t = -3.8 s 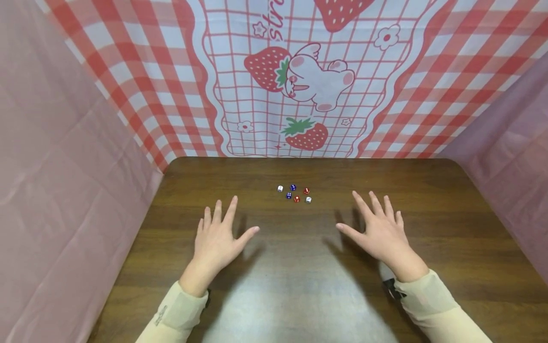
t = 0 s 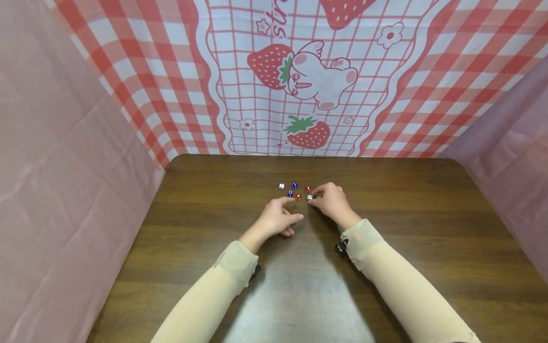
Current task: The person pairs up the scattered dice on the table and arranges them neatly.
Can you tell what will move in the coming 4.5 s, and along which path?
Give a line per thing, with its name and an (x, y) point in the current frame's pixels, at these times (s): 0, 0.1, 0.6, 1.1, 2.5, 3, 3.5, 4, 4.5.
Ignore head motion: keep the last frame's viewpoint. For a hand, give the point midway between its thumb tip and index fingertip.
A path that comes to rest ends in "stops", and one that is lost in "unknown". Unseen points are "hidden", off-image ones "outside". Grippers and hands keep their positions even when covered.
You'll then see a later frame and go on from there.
white die: (310, 197) (310, 197) (309, 203) (306, 214) (298, 231) (298, 233) stops
left hand: (303, 207) (303, 207) (302, 211) (302, 216) (302, 234) (301, 235) stops
right hand: (314, 198) (314, 198) (313, 204) (311, 216) (303, 233) (302, 235) (301, 236) (301, 236) (303, 226)

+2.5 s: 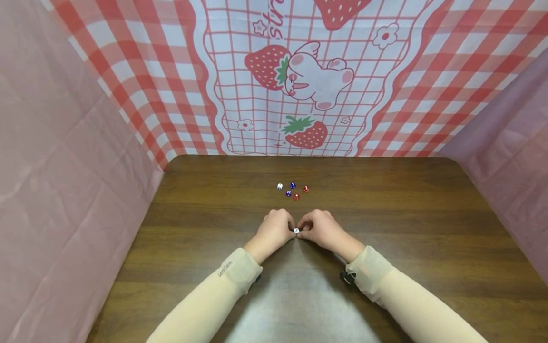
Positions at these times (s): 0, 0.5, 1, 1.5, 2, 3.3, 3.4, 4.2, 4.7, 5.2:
white die: (280, 186) (280, 186) (280, 186) (280, 186) (280, 186) (279, 186) (279, 186) (278, 192) (281, 198) (289, 207)
right hand: (302, 232) (300, 234) (299, 235) (299, 236) (301, 225) (282, 186) (282, 186) (282, 191) (284, 198) (293, 208)

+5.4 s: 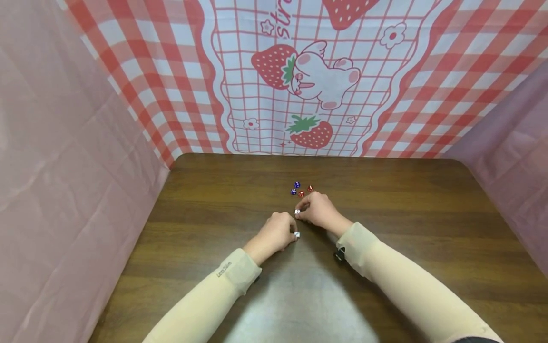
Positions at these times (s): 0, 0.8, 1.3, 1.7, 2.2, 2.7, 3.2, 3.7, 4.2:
white die: (297, 212) (304, 233) stops
left hand: (302, 236) (303, 237) (303, 236) (304, 236) (304, 236) (304, 237) (303, 228) (298, 205) (297, 192)
right hand: (300, 213) (306, 234) stops

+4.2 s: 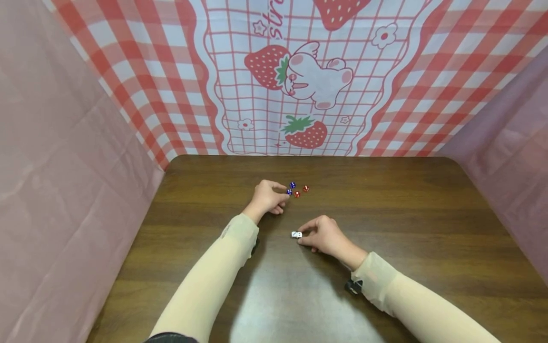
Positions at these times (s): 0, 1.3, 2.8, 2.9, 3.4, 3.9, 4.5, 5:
blue die: (289, 191) (290, 192) (292, 217) (292, 218) stops
left hand: (293, 192) (296, 193) (299, 219) (299, 220) stops
right hand: (302, 237) (302, 238) (302, 237) (302, 237) (302, 237) (301, 237) (306, 223) (300, 201)

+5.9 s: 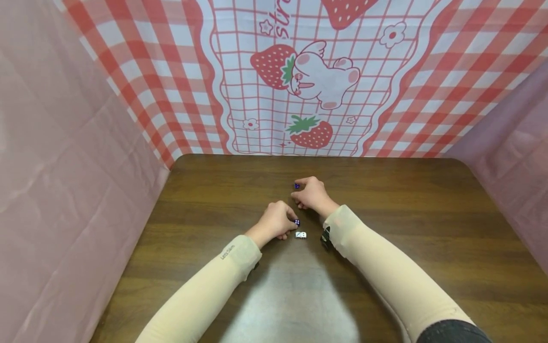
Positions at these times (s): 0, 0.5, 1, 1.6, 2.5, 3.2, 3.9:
blue die: (297, 187) (296, 186) (296, 191) (296, 194) (297, 204) (301, 217) (304, 222)
right hand: (298, 187) (298, 187) (299, 190) (299, 193) (300, 204) (305, 217) (306, 224)

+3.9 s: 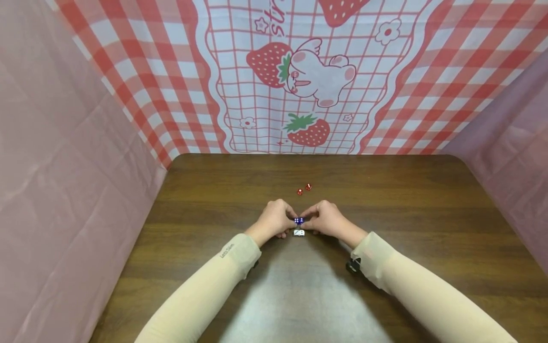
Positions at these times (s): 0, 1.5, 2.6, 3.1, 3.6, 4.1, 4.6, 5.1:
red die: (300, 191) (300, 191) (300, 192) (300, 191) (301, 191) (299, 194) (296, 200) (295, 206)
left hand: (303, 223) (300, 215) (304, 193) (307, 192) (308, 192) (306, 196) (303, 202) (301, 208)

